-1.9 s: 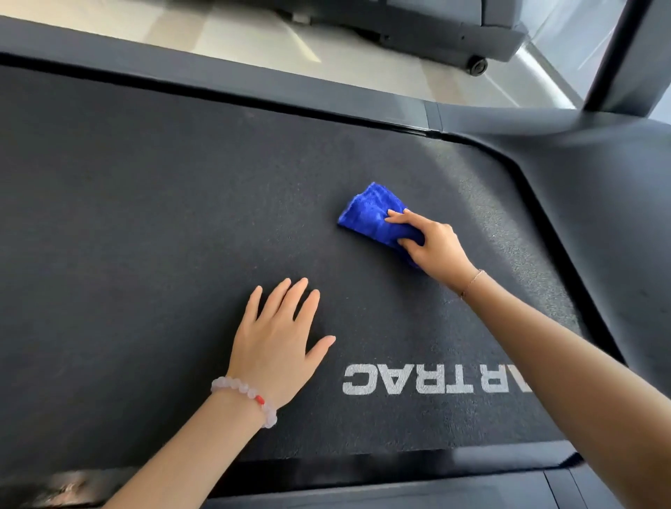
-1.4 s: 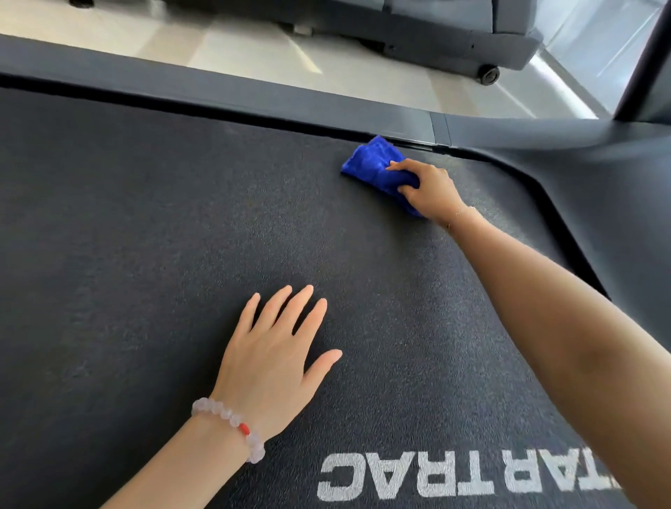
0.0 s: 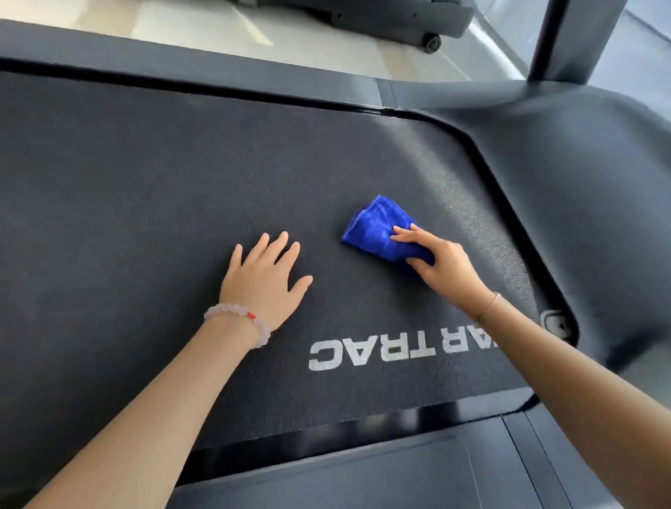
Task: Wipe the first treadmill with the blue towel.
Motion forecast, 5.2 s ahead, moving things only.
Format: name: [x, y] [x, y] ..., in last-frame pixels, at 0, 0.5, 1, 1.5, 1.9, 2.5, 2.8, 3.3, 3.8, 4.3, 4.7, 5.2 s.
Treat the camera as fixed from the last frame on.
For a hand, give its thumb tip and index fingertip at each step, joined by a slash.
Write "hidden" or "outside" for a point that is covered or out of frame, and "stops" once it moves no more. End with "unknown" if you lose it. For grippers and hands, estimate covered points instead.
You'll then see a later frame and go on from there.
blue towel: [382, 231] [419, 344] [429, 268] [409, 160] [412, 135] [431, 179] [451, 235] [471, 320] [534, 364] [589, 447] [650, 372] [597, 335]
left hand: [309, 272]/[296, 236] [351, 349]/[348, 302] [359, 322]/[356, 281] [360, 265]/[348, 253] [375, 251]/[359, 246] [378, 256]/[363, 227] [390, 281]/[378, 252] [395, 424]/[395, 382] [435, 405]/[428, 357] [430, 405]/[421, 360] [428, 404]/[422, 359] [436, 403]/[419, 375]
right hand: [412, 262]/[393, 240] [455, 387]/[433, 359] [460, 300]/[442, 276] [432, 181]/[416, 161] [431, 154]/[418, 136] [453, 203]/[439, 181] [474, 267]/[460, 241] [499, 366]/[483, 331] [595, 409]/[558, 368] [617, 508]/[602, 457] outside/[658, 379] [627, 380]/[598, 348]

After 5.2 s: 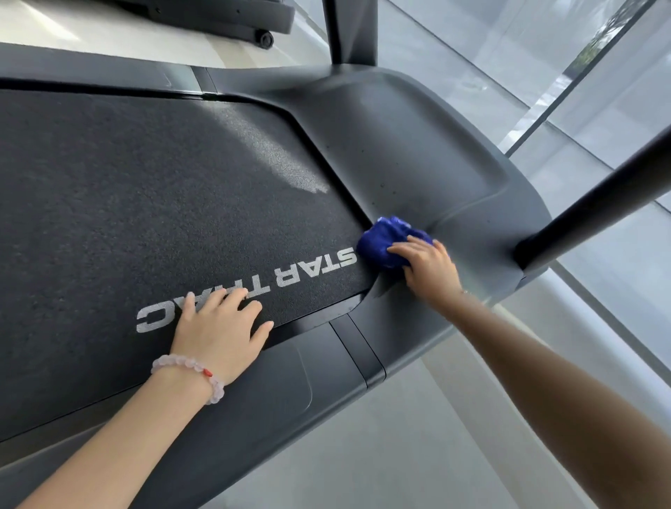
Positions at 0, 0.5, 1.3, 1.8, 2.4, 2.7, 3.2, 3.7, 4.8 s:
blue towel: [390, 242] [392, 237] [390, 241] [399, 174] [362, 186] [355, 155] [322, 142] [362, 204] [301, 324]
left hand: [268, 323]/[258, 309] [263, 334]/[248, 322] [269, 313]/[253, 316] [266, 296]/[261, 289] [260, 272]/[258, 273] [259, 269]/[258, 265] [259, 266]/[257, 265] [260, 292]/[251, 294] [150, 403]/[156, 357]
right hand: [412, 267]/[393, 252] [416, 258]/[397, 245] [396, 263]/[396, 247] [405, 191]/[406, 172] [379, 209]/[366, 187] [372, 176]/[360, 155] [338, 160]/[325, 142] [384, 222]/[365, 205] [326, 357]/[307, 325]

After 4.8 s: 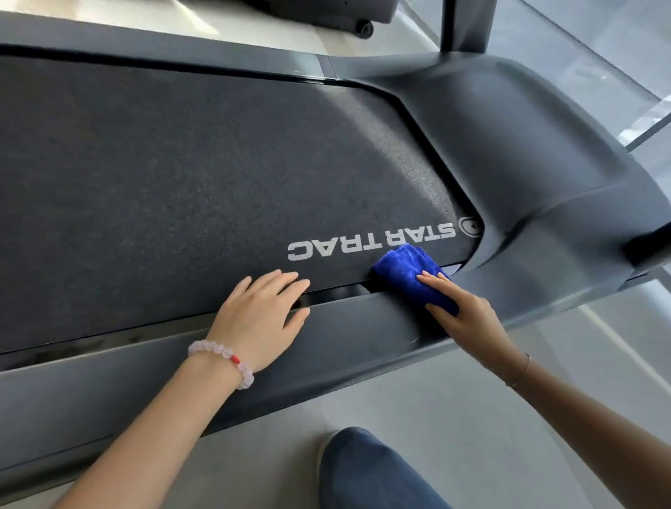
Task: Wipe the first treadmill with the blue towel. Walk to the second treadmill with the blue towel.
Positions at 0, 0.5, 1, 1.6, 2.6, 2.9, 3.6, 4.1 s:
blue towel: [411, 275] [278, 329] [77, 390] outside hidden hidden hidden hidden
left hand: [304, 307]/[305, 278] [143, 405]/[142, 362] outside outside unknown
right hand: [430, 306]/[417, 276] [306, 364]/[278, 331] [133, 414]/[68, 391] outside unknown

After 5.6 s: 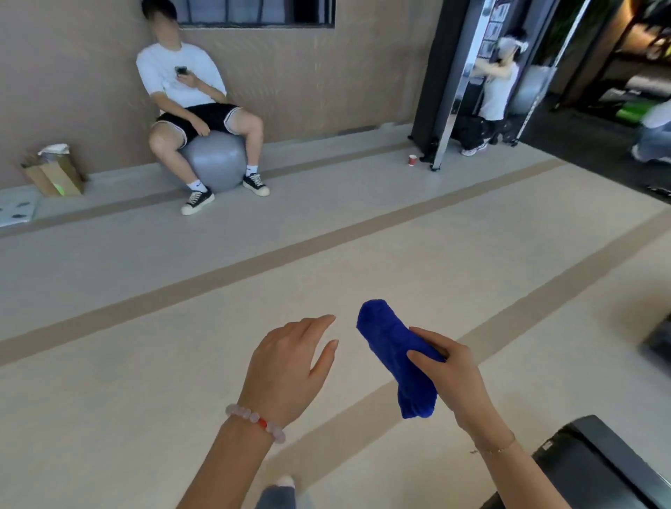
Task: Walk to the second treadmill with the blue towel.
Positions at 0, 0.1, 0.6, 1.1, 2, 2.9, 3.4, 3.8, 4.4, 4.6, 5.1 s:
blue towel: [398, 355] [404, 328] [452, 274] [534, 251] [620, 178] outside outside outside outside outside outside
left hand: [332, 339]/[332, 327] [340, 307]/[342, 300] [395, 241]/[402, 241] [493, 208]/[499, 216] [600, 158]/[613, 161] outside outside outside outside outside outside
right hand: [418, 357]/[402, 341] [424, 333]/[410, 319] [471, 289]/[465, 259] [549, 258]/[557, 239] [632, 186]/[642, 168] outside outside outside outside outside outside

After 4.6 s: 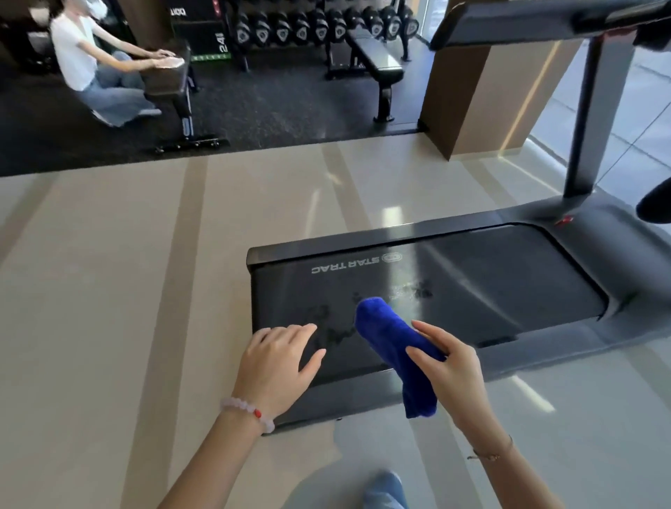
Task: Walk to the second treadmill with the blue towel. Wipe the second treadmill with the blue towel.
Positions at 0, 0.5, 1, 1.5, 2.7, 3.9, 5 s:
blue towel: [401, 349] [388, 325] [364, 313] [358, 342] [322, 348] [298, 347] [276, 371]
left hand: [322, 348]/[313, 335] [323, 352]/[312, 345] [315, 349]/[307, 343] [331, 394]/[322, 389] [316, 390]/[310, 390] [298, 394]/[289, 391] [288, 399]/[270, 402]
right hand: [414, 352]/[407, 322] [400, 324]/[389, 304] [373, 312]/[364, 298] [365, 341]/[356, 332] [329, 355]/[322, 343] [305, 352]/[297, 346] [286, 374]/[275, 370]

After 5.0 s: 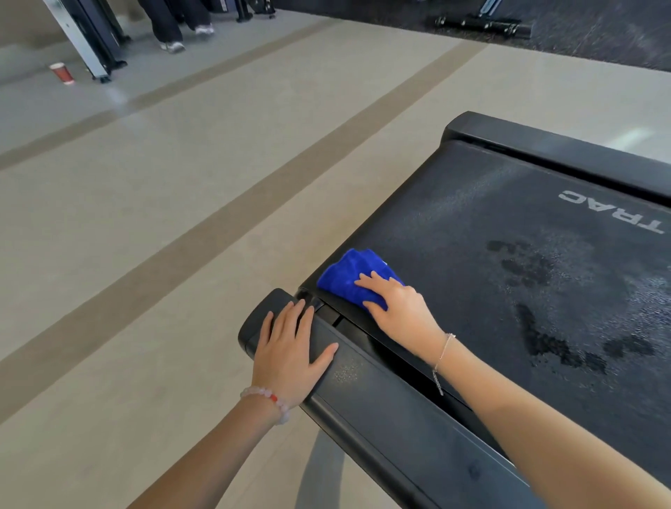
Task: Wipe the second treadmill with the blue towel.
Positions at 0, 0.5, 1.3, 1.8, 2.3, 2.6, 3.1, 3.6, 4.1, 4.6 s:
blue towel: [356, 278] [423, 236] [378, 279] [411, 222] [398, 222] [438, 187] [415, 205] [444, 170] [470, 149] [474, 174]
left hand: [332, 341]/[307, 319] [333, 336]/[307, 322] [340, 336]/[325, 317] [376, 319]/[359, 287] [391, 298]/[365, 279] [409, 282]/[385, 254] [417, 281]/[388, 248] [426, 275]/[407, 268] [427, 281]/[412, 263] [441, 259]/[420, 260]
right hand: [366, 299]/[355, 275] [430, 248]/[428, 229] [392, 303]/[383, 276] [421, 237]/[417, 217] [412, 236]/[401, 218] [444, 196]/[440, 180] [428, 217]/[418, 200] [452, 176]/[447, 163] [475, 156]/[472, 145] [482, 187]/[478, 172]

